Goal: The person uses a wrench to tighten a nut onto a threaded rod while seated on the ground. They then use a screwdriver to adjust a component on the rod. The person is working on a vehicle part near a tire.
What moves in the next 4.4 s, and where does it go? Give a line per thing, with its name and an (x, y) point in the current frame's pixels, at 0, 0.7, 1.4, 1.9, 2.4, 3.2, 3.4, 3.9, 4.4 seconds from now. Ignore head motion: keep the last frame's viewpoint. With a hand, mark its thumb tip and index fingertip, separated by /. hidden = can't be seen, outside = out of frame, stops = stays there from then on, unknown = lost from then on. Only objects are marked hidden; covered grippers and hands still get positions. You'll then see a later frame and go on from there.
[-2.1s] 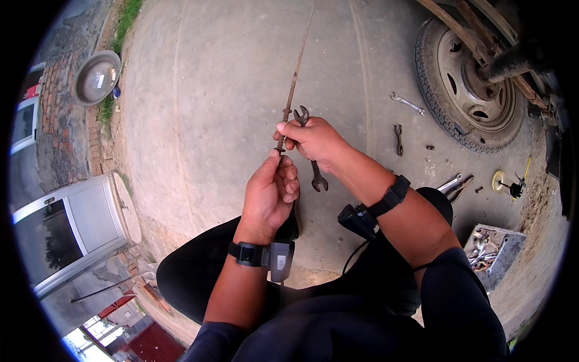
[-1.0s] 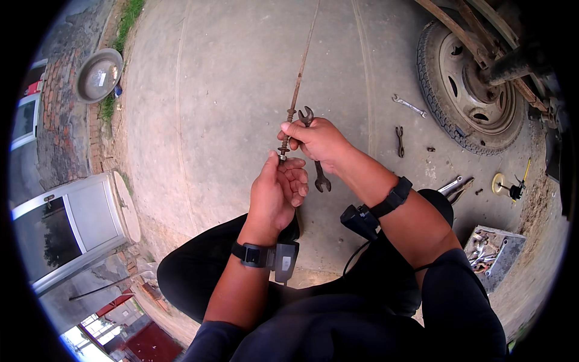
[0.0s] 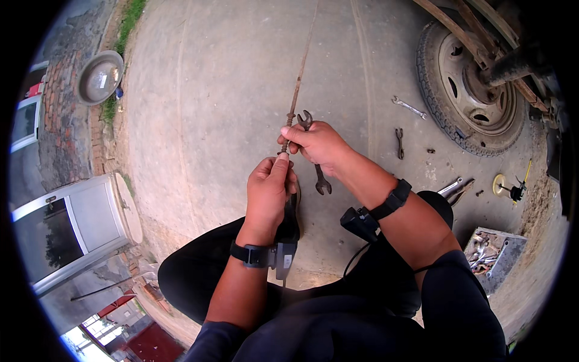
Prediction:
left hand: (282, 155)/(290, 164) (282, 156)/(284, 162) (288, 161)/(282, 169) (288, 160)/(277, 166) (277, 152)/(289, 165) (278, 155)/(292, 165) (275, 152)/(279, 161) (278, 152)/(291, 165) (275, 153)/(292, 164)

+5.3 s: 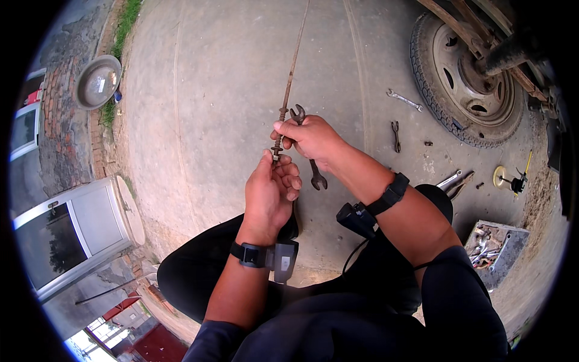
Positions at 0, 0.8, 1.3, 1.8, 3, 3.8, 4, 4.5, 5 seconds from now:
dark double open-end wrench: (312, 160) (311, 160) (312, 160) (312, 161) (281, 117) (279, 117) (279, 117) (280, 117) (301, 165)
left hand: (269, 150)/(284, 160) (266, 151)/(283, 164) (274, 151)/(281, 165) (275, 151)/(280, 165) (262, 150)/(270, 163) (261, 150)/(266, 165) (258, 149)/(270, 167) (258, 150)/(268, 165) (259, 149)/(275, 165)
right hand: (275, 125)/(274, 138) (274, 125)/(274, 137) (275, 126)/(276, 140) (276, 126)/(276, 140) (265, 126)/(267, 139) stops

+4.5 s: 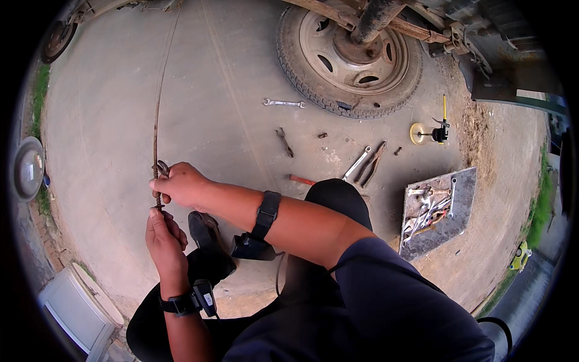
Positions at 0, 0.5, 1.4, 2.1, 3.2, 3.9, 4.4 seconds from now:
dark double open-end wrench: (164, 170) (196, 209) (198, 208) (197, 204) (198, 204) (194, 210) (144, 266)
left hand: (153, 209)/(167, 220) (154, 208)/(171, 219) (155, 208)/(172, 217) (164, 208)/(171, 222) (156, 211)/(175, 217) (202, 237)/(209, 237) (132, 257)/(133, 255)
right hand: (151, 183)/(158, 196) (152, 182)/(159, 195) (154, 182)/(160, 195) (154, 181)/(161, 195) (156, 179)/(162, 191) (164, 175)/(162, 191) (162, 191)/(161, 194)

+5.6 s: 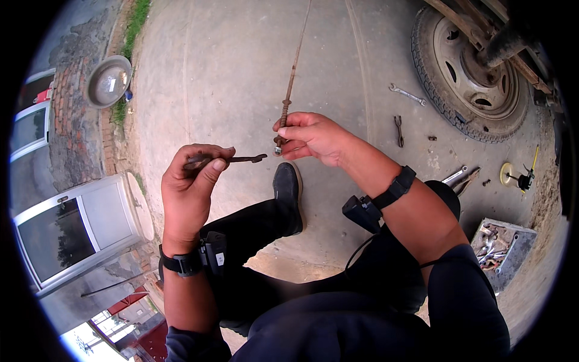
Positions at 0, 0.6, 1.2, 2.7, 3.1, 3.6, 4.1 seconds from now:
dark double open-end wrench: (229, 160) (251, 162) (235, 147) hidden hidden (255, 181) (264, 167)
left hand: (222, 161)/(220, 153) (258, 165)/(259, 156) (215, 140)/(211, 135) (281, 146)/(271, 155) (277, 142)/(285, 156) (229, 146)/(232, 150) (237, 161)/(235, 161)

